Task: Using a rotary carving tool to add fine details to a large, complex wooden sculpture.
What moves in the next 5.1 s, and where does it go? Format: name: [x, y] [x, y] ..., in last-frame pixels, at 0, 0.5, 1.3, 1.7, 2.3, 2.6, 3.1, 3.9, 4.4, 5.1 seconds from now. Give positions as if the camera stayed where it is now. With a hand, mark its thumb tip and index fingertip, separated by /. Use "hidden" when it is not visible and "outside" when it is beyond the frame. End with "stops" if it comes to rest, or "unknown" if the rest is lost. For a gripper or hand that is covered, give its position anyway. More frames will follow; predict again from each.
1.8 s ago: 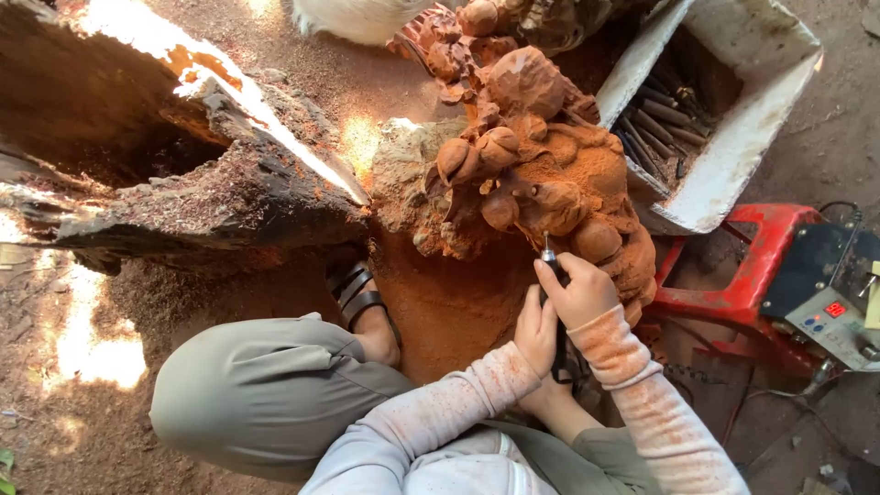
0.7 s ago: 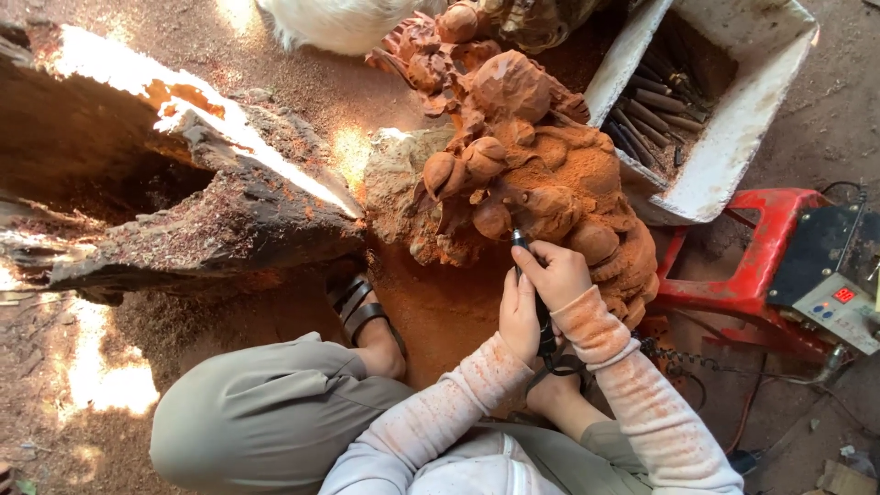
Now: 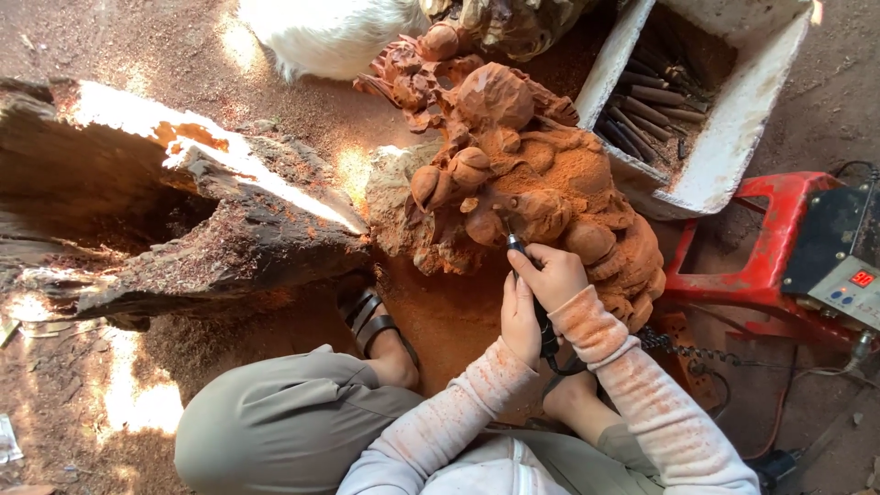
left hand: [523, 278]/[525, 260] [522, 275]/[523, 257] [524, 275]/[526, 257] [524, 270]/[519, 254] [526, 273]/[523, 255] [523, 266]/[524, 249] [526, 266]/[531, 249] [527, 262]/[540, 254] [535, 268]/[559, 260] [533, 262]/[550, 247]
right hand: [514, 251]/[519, 267] [513, 251]/[521, 268] [520, 250]/[523, 264] [514, 250]/[521, 264] [518, 251]/[523, 266] [519, 242]/[523, 258] [512, 241]/[520, 257] [510, 240]/[523, 256] [512, 244]/[529, 261] [514, 238]/[537, 261]

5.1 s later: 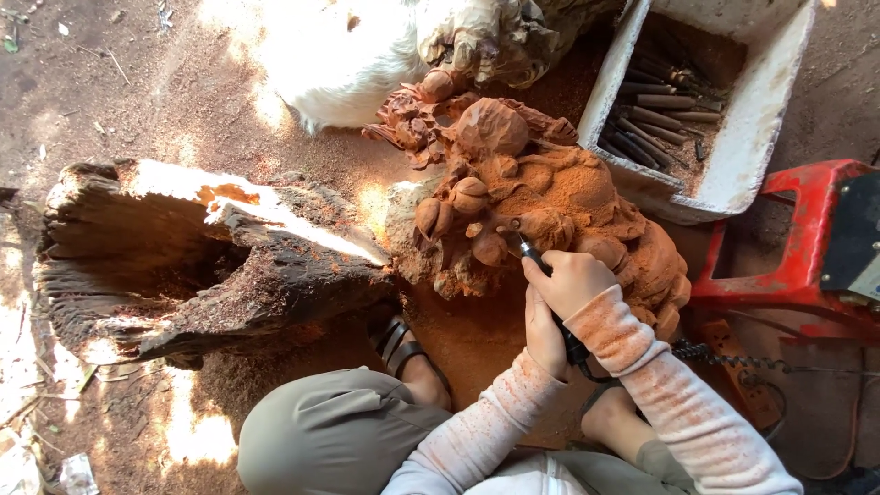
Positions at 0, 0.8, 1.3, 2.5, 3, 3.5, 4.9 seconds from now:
black rotary carving tool: [554, 301] [562, 311] [564, 310] [557, 307] [565, 317] [553, 313] [560, 319]
left hand: [539, 282]/[556, 265] [543, 290]/[550, 269] [549, 293]/[552, 275] [542, 286]/[543, 273] [553, 297]/[571, 293] [538, 290]/[559, 294] [547, 294]/[564, 298]

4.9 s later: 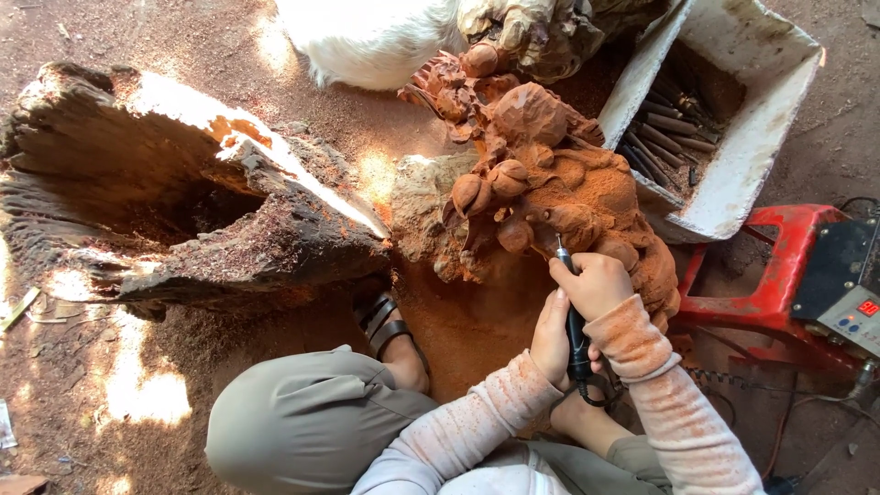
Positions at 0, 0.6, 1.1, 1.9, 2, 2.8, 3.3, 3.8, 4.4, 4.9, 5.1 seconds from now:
left hand: [566, 289]/[580, 295] [559, 290]/[575, 293] [557, 285]/[573, 293] [555, 288]/[570, 293] [557, 287]/[574, 295] [562, 293]/[575, 302] [556, 286]/[572, 291] [554, 291]/[573, 296] [547, 296]/[564, 296] [560, 288]/[555, 283] [546, 291]/[561, 285]
right hand: [548, 260]/[572, 288] [543, 257]/[569, 283] [542, 255]/[567, 284] [541, 252]/[566, 282] [543, 254]/[567, 284] [546, 256]/[569, 289] [544, 251]/[568, 285] [542, 256]/[568, 289] [532, 263]/[562, 293] stops

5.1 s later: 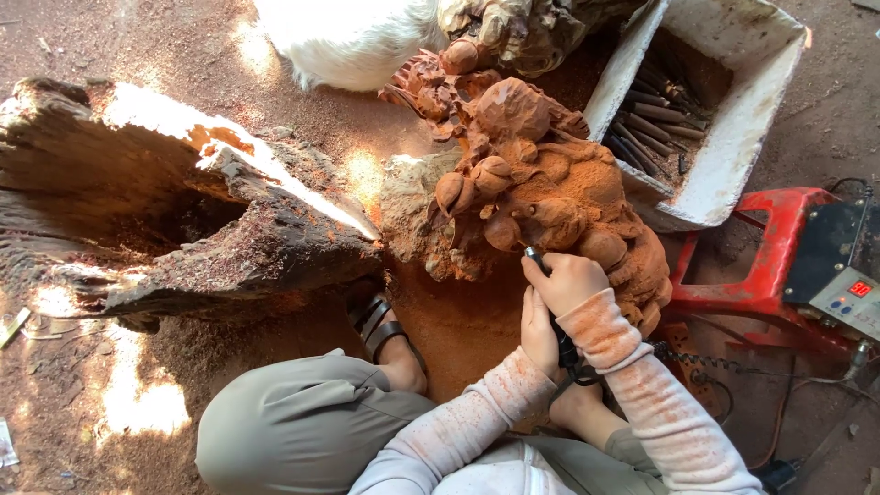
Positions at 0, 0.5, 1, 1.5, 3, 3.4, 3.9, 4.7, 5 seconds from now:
black rotary carving tool: [553, 307] [551, 302] [549, 298] [549, 300] [547, 296] [562, 319] [565, 319] [570, 313] [569, 305]
left hand: [536, 286]/[552, 279] [545, 275]/[537, 271] [544, 282]/[551, 274] [542, 276]/[542, 270] [535, 278]/[551, 274] [549, 298]/[562, 293] [561, 303]/[568, 311] [561, 300]/[575, 307] [562, 292]/[574, 299]
right hand: [519, 258]/[552, 285] [522, 251]/[555, 283] [524, 245]/[556, 280] [521, 249]/[553, 282] [522, 244]/[546, 273] [537, 273]/[554, 293] [546, 269]/[560, 286] [554, 264]/[570, 284] [556, 259]/[571, 281]

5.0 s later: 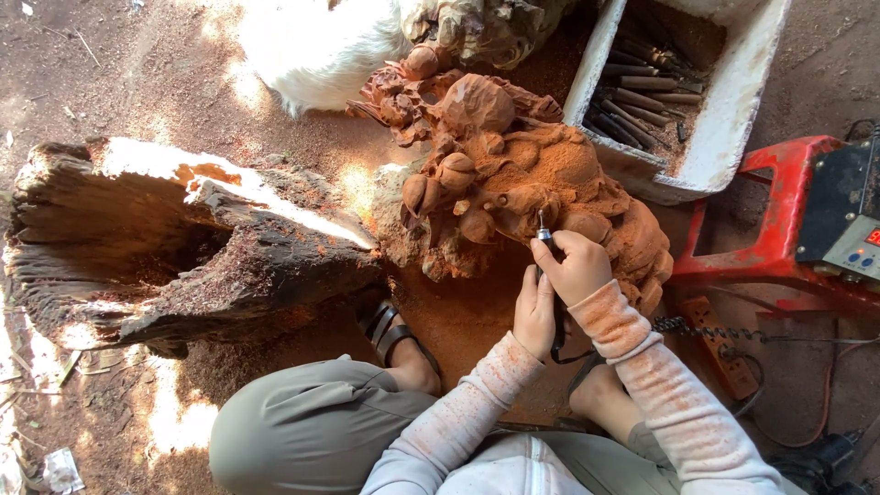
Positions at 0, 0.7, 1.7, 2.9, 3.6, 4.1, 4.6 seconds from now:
left hand: [540, 275]/[557, 281] [541, 270]/[557, 280] [533, 274]/[549, 278] [542, 280]/[560, 289] [540, 278]/[555, 284] [542, 280]/[561, 283] [547, 271]/[549, 257]

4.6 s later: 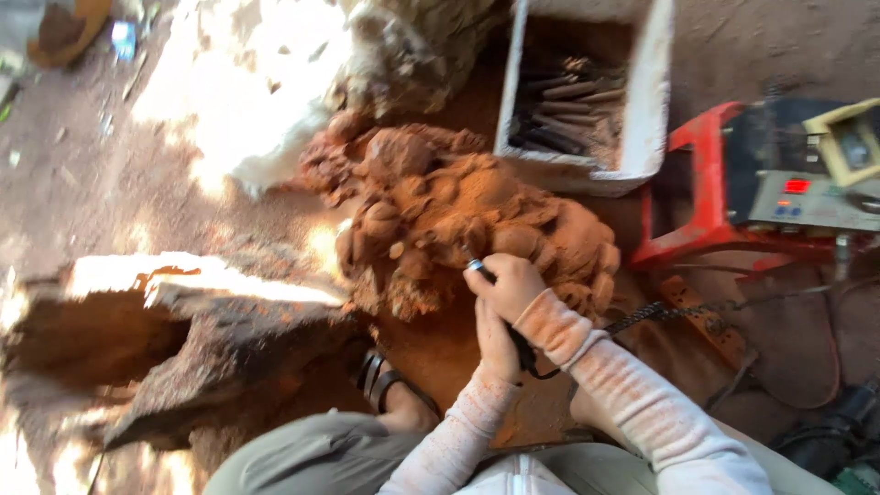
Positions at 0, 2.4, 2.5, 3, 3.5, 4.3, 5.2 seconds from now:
black rotary carving tool: [505, 313] [452, 325] [432, 343] [440, 304] [449, 296] stops
left hand: [488, 292]/[492, 277] [444, 312]/[459, 338] [437, 316]/[447, 318] [449, 322]/[434, 304] [456, 308]/[454, 265] [453, 303]/[446, 259] [452, 303]/[446, 259]
right hand: [467, 271]/[486, 284] [433, 267]/[424, 286] [422, 286]/[415, 298] [440, 279]/[428, 291] [456, 269]/[454, 295] [453, 265]/[447, 287] [454, 265]/[447, 284]

